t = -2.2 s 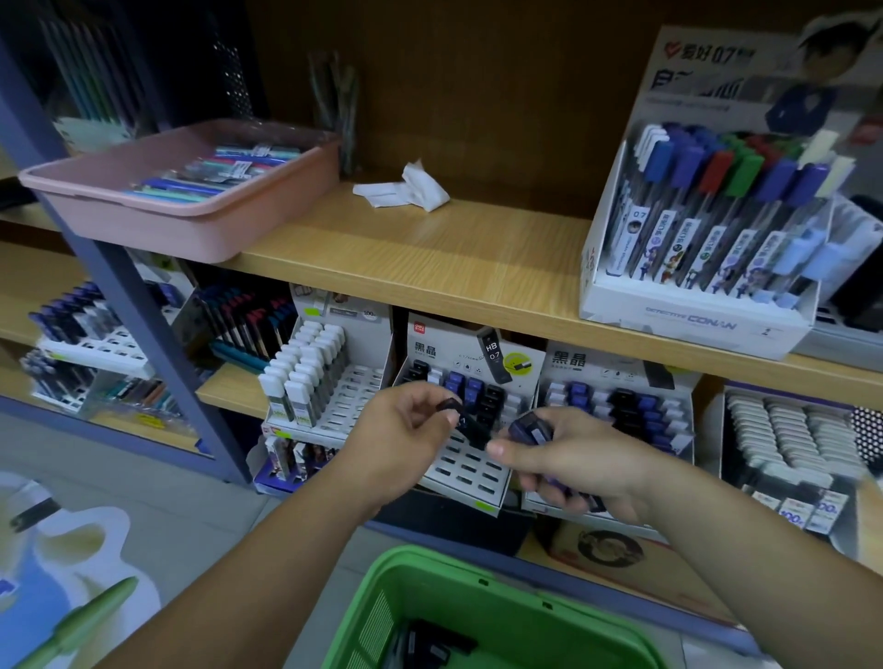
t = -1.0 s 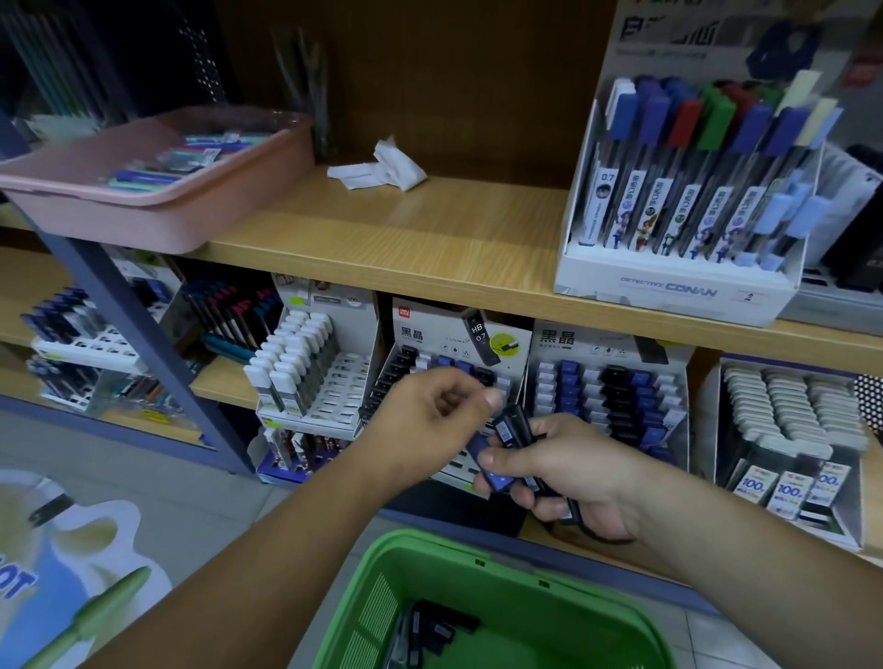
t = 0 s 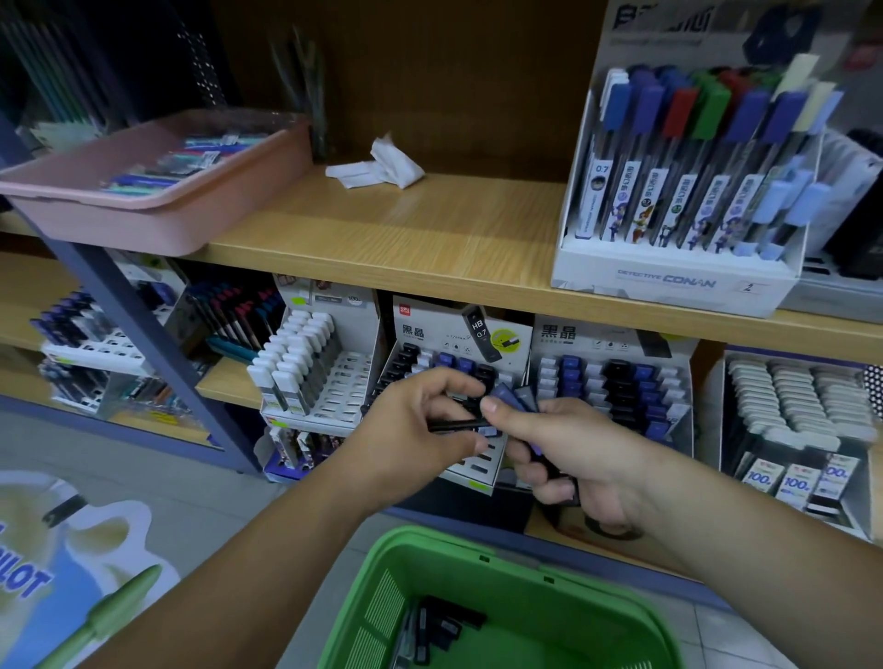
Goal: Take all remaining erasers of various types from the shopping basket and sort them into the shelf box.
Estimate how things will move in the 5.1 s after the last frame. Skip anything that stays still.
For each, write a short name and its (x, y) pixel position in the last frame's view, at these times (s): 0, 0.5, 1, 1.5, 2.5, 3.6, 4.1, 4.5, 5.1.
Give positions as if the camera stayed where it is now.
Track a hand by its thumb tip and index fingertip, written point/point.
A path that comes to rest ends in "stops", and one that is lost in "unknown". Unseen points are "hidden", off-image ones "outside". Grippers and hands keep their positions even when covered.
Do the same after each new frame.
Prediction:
short black lead case: (459, 426) (463, 415) (487, 415) (463, 431) hidden hidden hidden hidden hidden
short blue lead case: (513, 407) (510, 423) (525, 394) (472, 402) (465, 449) (477, 422) (461, 435) (440, 431) (447, 418)
left hand: (486, 440)/(483, 392) (448, 406)/(433, 383) (467, 428)/(461, 415) (428, 476)/(433, 465) (459, 427)/(464, 433) (418, 472)/(423, 457) (445, 447)/(445, 444) (429, 409)/(422, 411) (439, 446)/(434, 439)
right hand: (478, 413)/(506, 425) (487, 440)/(499, 445) (504, 411)/(515, 414) (468, 410)/(476, 401) (438, 483)/(453, 475) (469, 434)/(479, 431) (445, 451)/(459, 465) (482, 479)/(453, 449) (486, 436)/(480, 456)

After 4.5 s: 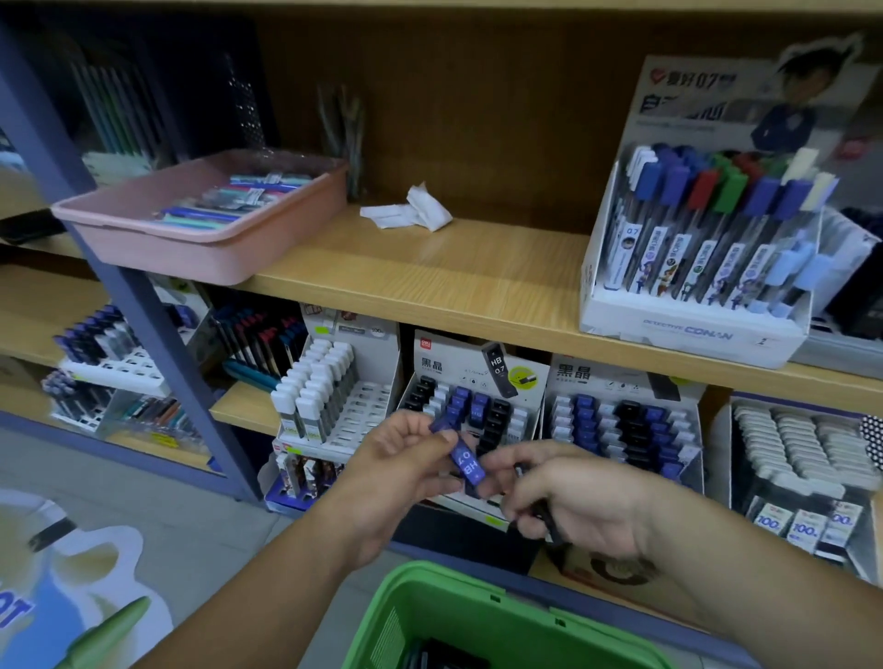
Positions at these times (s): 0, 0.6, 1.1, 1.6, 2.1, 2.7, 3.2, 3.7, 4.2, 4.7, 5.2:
short blue lead case: (465, 461) (470, 448) (450, 418) (473, 408) (477, 404) (465, 408) hidden hidden hidden hidden hidden
short black lead case: (545, 517) (560, 509) (517, 441) (539, 429) (538, 437) (512, 436) (459, 457) stops
left hand: (455, 438)/(447, 440) (462, 475)/(456, 468) (437, 419)/(444, 403) (462, 409)/(475, 401) (460, 405)/(465, 406) (452, 400)/(467, 399) (422, 500)/(420, 498) (439, 493)/(435, 498) (419, 603)/(428, 605) outside outside
right hand: (503, 510)/(474, 479) (509, 467)/(501, 487) (519, 459)/(512, 444) (524, 450)/(520, 420) (534, 408)/(530, 412) (514, 436)/(518, 424) (462, 451)/(463, 447) (453, 467)/(455, 455) (450, 649)/(475, 653) (440, 647)/(435, 637) outside

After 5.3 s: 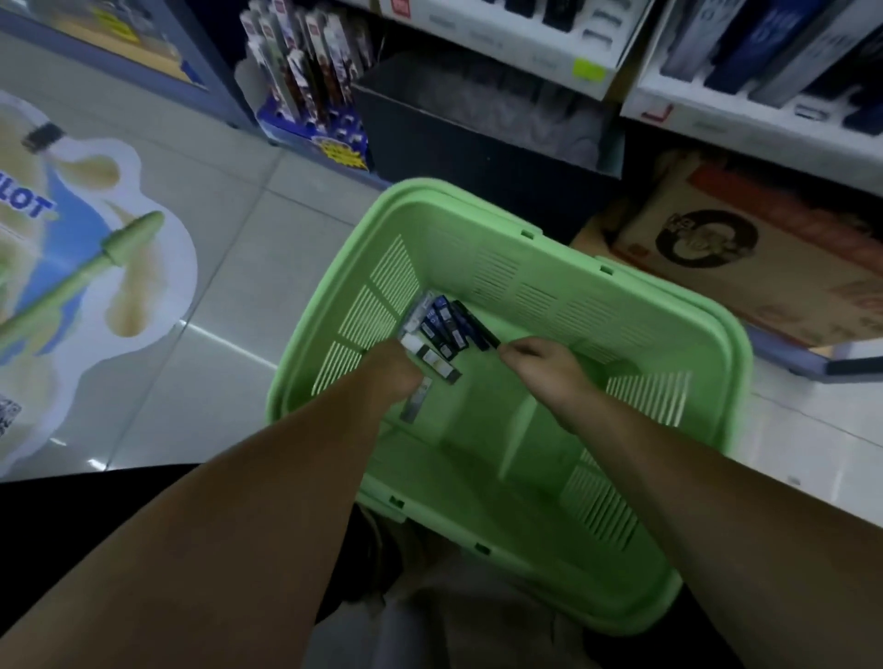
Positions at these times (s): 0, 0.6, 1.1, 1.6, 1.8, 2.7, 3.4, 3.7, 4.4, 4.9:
clear lead case with white cap: (430, 357) (430, 357) (430, 357) (430, 357) (430, 357) (430, 357) (475, 393) (473, 373) (501, 368) hidden
short black lead case: hidden hidden hidden (467, 393) (467, 393) (467, 393) (474, 393) (468, 376) (487, 335) (602, 98)
short blue lead case: hidden hidden hidden (442, 311) (440, 305) (487, 307) (542, 330) (550, 329) (553, 310) outside
bunch of gray and blue lead cases: (444, 324) (444, 324) (438, 318) (440, 329) (444, 327) (500, 337) (548, 365) (554, 366) (571, 356) (841, 29)
left hand: (404, 373)/(401, 366) (440, 364)/(423, 369) (436, 338)/(420, 332) (431, 334)/(422, 313) (435, 326)/(426, 322) (473, 345)/(474, 328) (451, 409)/(468, 371) (450, 386)/(455, 360) (477, 338)/(480, 343) (632, 154)/(665, 139)
right hand: (499, 345)/(500, 346) (489, 317)/(486, 312) (475, 313)/(466, 312) (463, 319)/(452, 321) (452, 314)/(443, 319) (466, 329)/(477, 327) (518, 360)/(532, 355) (514, 354)/(532, 354) (520, 346)/(539, 343) (666, 151)/(721, 87)

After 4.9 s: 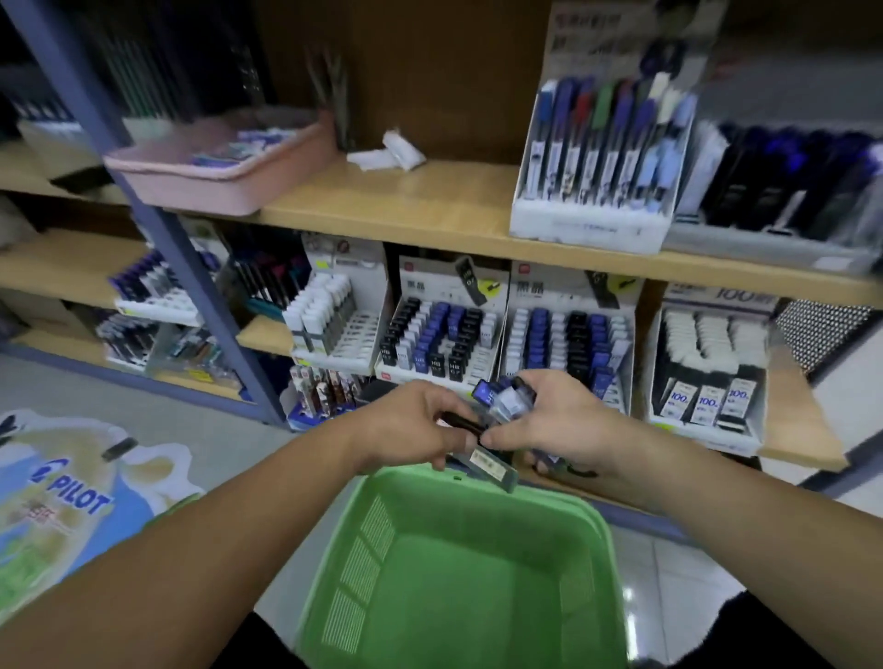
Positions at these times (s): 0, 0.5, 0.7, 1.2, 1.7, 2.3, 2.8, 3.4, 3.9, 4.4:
clear lead case with white cap: (487, 465) (408, 355) (352, 344) (319, 287) (335, 311) (326, 318) (326, 318) hidden hidden (336, 318)
short black lead case: (462, 425) (433, 362) (389, 336) (365, 309) (372, 313) (373, 321) (372, 322) (372, 324) (388, 318) (429, 319)
short blue lead case: (486, 395) (437, 331) (391, 309) (367, 283) (376, 287) (377, 295) (376, 296) (377, 298) (447, 308) (501, 318)
long light gray lead case: hidden (464, 386) (414, 360) (381, 332) (390, 335) (393, 345) (394, 347) (395, 350) (467, 361) (519, 374)
bunch of gray and blue lead cases: (513, 407) (463, 345) (413, 321) (386, 303) (395, 307) (399, 316) (399, 318) (400, 320) (469, 331) (525, 339)
left hand: (477, 440)/(484, 435) (420, 336)/(412, 335) (359, 311)/(357, 333) (316, 279)/(327, 277) (337, 303)/(336, 293) (325, 312)/(326, 303) (326, 311)/(323, 302) (334, 296)/(343, 294) (383, 279)/(378, 300) (444, 323)/(435, 313)
right hand: (479, 442)/(496, 418) (428, 364)/(428, 351) (382, 333)/(386, 326) (358, 310)/(362, 306) (365, 314)/(372, 311) (363, 321)/(370, 318) (361, 321)/(370, 319) (361, 324)/(369, 321) (433, 336)/(437, 338) (489, 348)/(491, 350)

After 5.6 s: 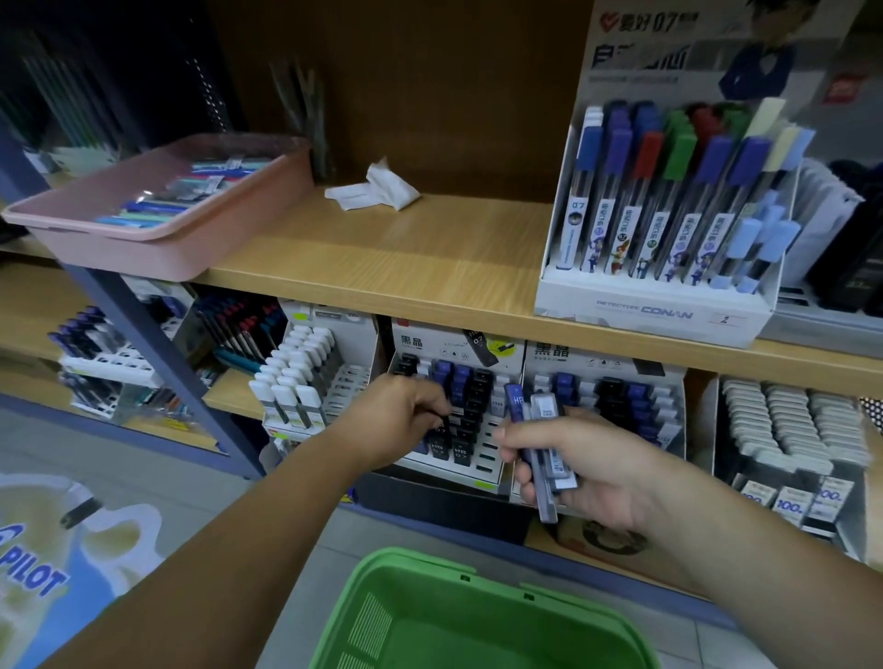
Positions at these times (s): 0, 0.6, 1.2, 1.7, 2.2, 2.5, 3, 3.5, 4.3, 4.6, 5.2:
short blue lead case: (516, 404) (510, 436) (447, 384) (449, 397) hidden hidden hidden hidden hidden hidden hidden
long light gray lead case: (541, 486) (555, 506) (526, 454) (538, 451) (530, 426) (513, 417) (486, 456) (583, 445) (681, 452) (685, 460) hidden
long black lead case: hidden hidden hidden hidden hidden hidden hidden (699, 487) (777, 498) (787, 497) (755, 480)
bunch of gray and blue lead cases: (550, 439) (554, 459) (533, 417) (549, 418) (559, 412) (554, 419) (569, 440) (744, 522) (840, 554) (853, 556) (825, 535)
left hand: (433, 417)/(444, 418) (506, 411)/(497, 417) (443, 381)/(448, 371) (439, 389)/(452, 389) (517, 401)/(476, 437) (517, 460)/(494, 434) (501, 448)/(487, 446) (583, 421)/(585, 403) (679, 441)/(693, 443) (674, 446)/(693, 450) (745, 421)/(719, 472)
right hand: (490, 446)/(492, 446) (501, 474)/(490, 460) (487, 421)/(481, 415) (497, 424)/(488, 410) (508, 386)/(505, 395) (505, 377)/(500, 400) (510, 431)/(518, 449) (668, 520)/(677, 533) (752, 541)/(756, 553) (766, 541)/(760, 548) (744, 533)/(722, 520)

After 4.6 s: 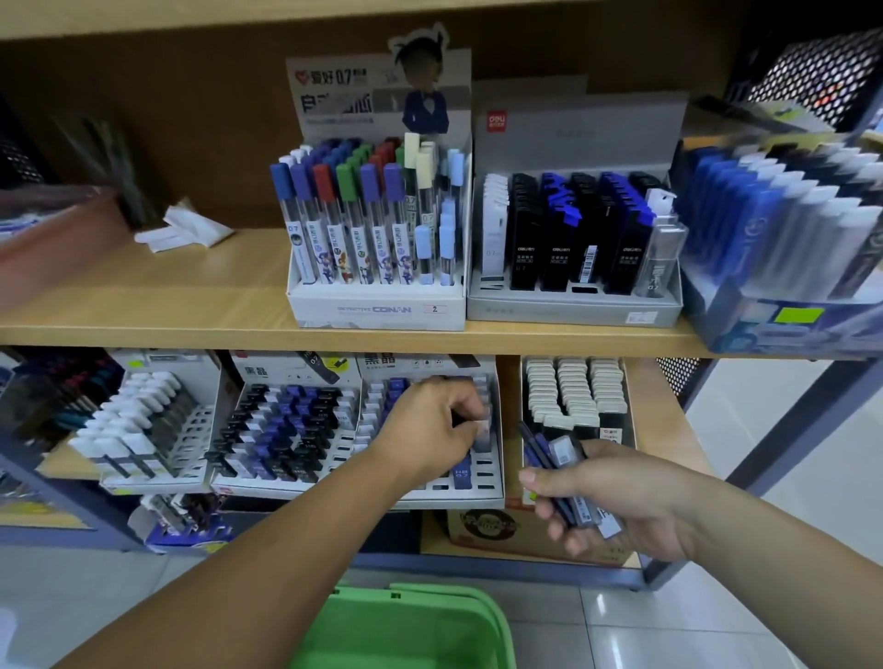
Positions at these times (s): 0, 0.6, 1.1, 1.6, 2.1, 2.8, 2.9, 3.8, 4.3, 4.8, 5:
long black lead case: (534, 446) (508, 436) (462, 431) (423, 458) (427, 462) (429, 462) (434, 466) hidden hidden hidden hidden
bunch of gray and blue lead cases: (578, 483) (555, 470) (523, 478) (522, 471) (534, 471) (526, 475) (524, 474) (415, 484) (288, 453) (310, 450) (318, 446)
left hand: (476, 422)/(483, 422) (495, 388)/(489, 436) (442, 399)/(446, 405) (430, 407)/(426, 420) (409, 445)/(436, 431) (420, 445)/(446, 435) (426, 446)/(451, 434) (445, 556)/(428, 396) (271, 430)/(265, 442) (288, 447)/(290, 446) (277, 437)/(286, 428)
right hand: (514, 486)/(523, 494) (494, 482)/(489, 476) (462, 487)/(469, 481) (461, 471)/(481, 474) (469, 461)/(499, 475) (469, 454)/(471, 470) (466, 460)/(472, 471) (367, 488)/(354, 488) (250, 495)/(282, 483) (246, 472)/(282, 483) (274, 442)/(301, 466)

